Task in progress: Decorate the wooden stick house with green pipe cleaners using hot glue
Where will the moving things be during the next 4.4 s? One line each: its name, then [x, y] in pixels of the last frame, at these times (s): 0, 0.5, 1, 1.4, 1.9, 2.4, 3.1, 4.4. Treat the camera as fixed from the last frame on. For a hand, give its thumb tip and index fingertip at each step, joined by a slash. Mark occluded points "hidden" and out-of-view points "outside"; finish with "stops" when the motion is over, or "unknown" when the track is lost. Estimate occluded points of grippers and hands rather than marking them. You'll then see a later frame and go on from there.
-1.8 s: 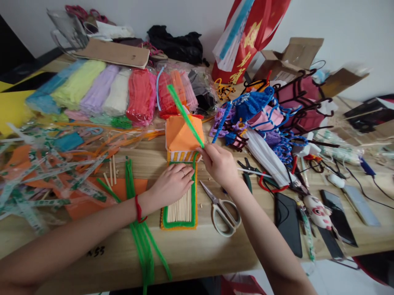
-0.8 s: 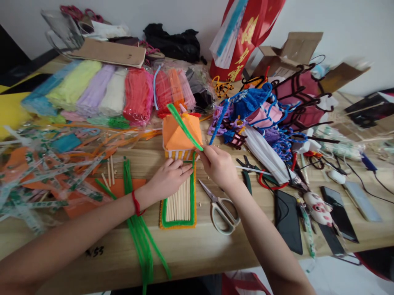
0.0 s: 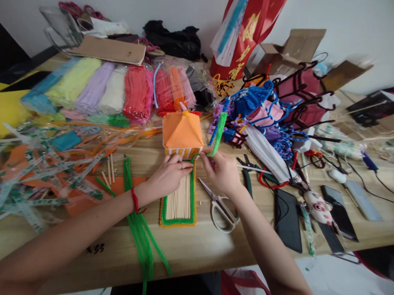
green pipe cleaner: [217, 144] [215, 146] [218, 172] [218, 172] [217, 175] [218, 171] [216, 171] [167, 166]
left hand: [181, 174]/[195, 171] [182, 174]/[194, 171] [184, 177]/[194, 173] [187, 177]/[193, 173] [190, 176]/[193, 175] [189, 177]/[192, 175] [190, 177]/[192, 179] [192, 173]/[192, 175]
right hand: [204, 156]/[202, 156] [203, 160]/[202, 158] [204, 171]/[200, 167] [206, 169]/[203, 166] [205, 169]/[202, 166] [208, 169]/[206, 166] [207, 171]/[204, 171] [196, 169]/[190, 162]

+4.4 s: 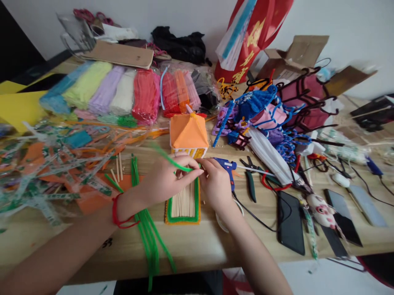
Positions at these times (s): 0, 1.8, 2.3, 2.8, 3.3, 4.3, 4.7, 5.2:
green pipe cleaner: [175, 164] [158, 147] [153, 164] [153, 161] [153, 162] [148, 163] [140, 162] [133, 165]
left hand: [199, 171]/[199, 173] [165, 175]/[178, 166] [184, 166]/[188, 162] [186, 164]/[188, 164] [184, 166]/[188, 164] [177, 166]/[184, 163] [167, 165]/[176, 162] [168, 163]/[167, 166]
right hand: [202, 168]/[195, 162] [200, 178]/[197, 164] [199, 176]/[197, 163] [199, 176]/[197, 163] [197, 176]/[194, 163] [195, 177]/[191, 164] [189, 174]/[186, 162] [185, 174]/[181, 162]

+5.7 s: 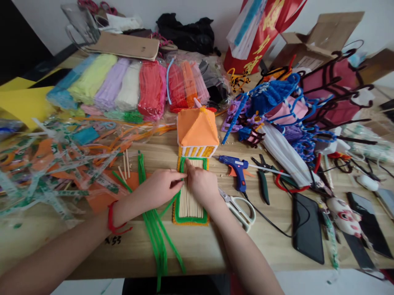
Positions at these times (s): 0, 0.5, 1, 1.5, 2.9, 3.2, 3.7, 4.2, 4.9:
green pipe cleaner: [173, 199] [179, 214] [186, 207] [184, 201] [191, 209] [190, 210] [188, 211] [188, 216] [187, 222]
left hand: [182, 182]/[188, 179] [183, 187]/[184, 185] [185, 188]/[184, 189] [183, 156]/[178, 159] [188, 157]/[184, 145] [185, 157]/[184, 147] [184, 157]/[183, 146] [185, 158]/[182, 148] [183, 162]/[182, 163]
right hand: [191, 173]/[188, 160] [187, 167]/[186, 166] [183, 166]/[184, 168] [187, 166]/[184, 164] [189, 174]/[183, 168] [189, 178]/[183, 173] [188, 186]/[182, 183] [187, 191]/[182, 186] [187, 191]/[180, 188]

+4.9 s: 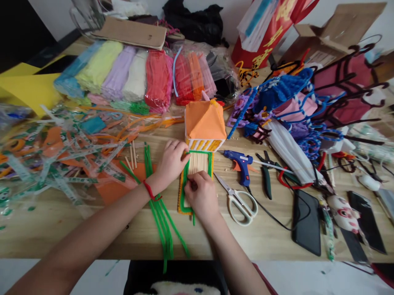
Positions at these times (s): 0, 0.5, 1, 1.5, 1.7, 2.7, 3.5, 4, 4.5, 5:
green pipe cleaner: [192, 211] [188, 179] [189, 175] [188, 178] [188, 179] [187, 192] [188, 190] stops
left hand: [188, 155]/[188, 156] [191, 162]/[193, 159] [188, 170]/[192, 154] [188, 169]/[192, 167] [189, 169]/[191, 166] [203, 166]/[210, 163] [205, 165]/[211, 158] [204, 165]/[209, 157] [203, 163]/[209, 158] [205, 165]/[212, 161]
right hand: [192, 183]/[186, 180] [191, 183]/[186, 181] [191, 183]/[186, 180] [191, 183]/[187, 182] [191, 184]/[186, 182] [218, 165]/[211, 163] [212, 166]/[208, 158] [211, 163]/[208, 156] [209, 164]/[207, 155] [212, 165]/[206, 164]

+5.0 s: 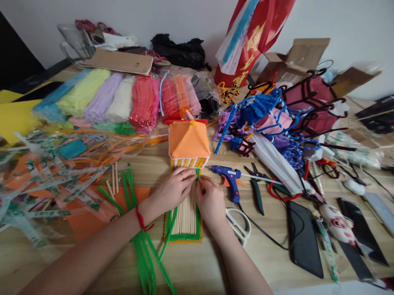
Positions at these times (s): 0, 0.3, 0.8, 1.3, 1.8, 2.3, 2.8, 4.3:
green pipe cleaner: [175, 213] [175, 214] [175, 213] [176, 212] [177, 208] [178, 212] [178, 212] [186, 209]
left hand: [192, 184]/[200, 179] [193, 183]/[199, 177] [193, 184]/[200, 175] [193, 182]/[200, 176] [185, 174]/[187, 176] [175, 167]/[179, 164] [162, 185]/[180, 182] [184, 215]/[195, 211]
right hand: [200, 184]/[194, 183] [200, 184]/[195, 183] [200, 183]/[194, 182] [200, 183]/[195, 181] [222, 175]/[219, 178] [239, 175]/[238, 187] [222, 178]/[235, 181] [215, 186]/[217, 189]

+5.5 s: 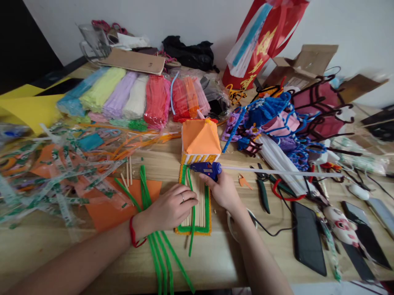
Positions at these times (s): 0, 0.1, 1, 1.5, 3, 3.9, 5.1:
green pipe cleaner: [194, 205] [194, 205] [193, 204] [188, 202] [182, 204] [175, 204] [175, 203]
blue hot glue gun: [209, 170] [210, 170] [222, 171] [234, 173] [249, 178] [248, 179] [238, 169]
left hand: [191, 206]/[201, 204] [191, 205]/[201, 203] [190, 204]/[200, 202] [184, 195]/[196, 192] [185, 177]/[190, 169] [186, 173]/[188, 173] [185, 173]/[187, 172]
right hand: [202, 174]/[206, 177] [203, 174]/[207, 177] [214, 175]/[215, 174] [224, 175]/[226, 176] [241, 179]/[239, 182] [236, 181]/[236, 182] [232, 177]/[229, 179]

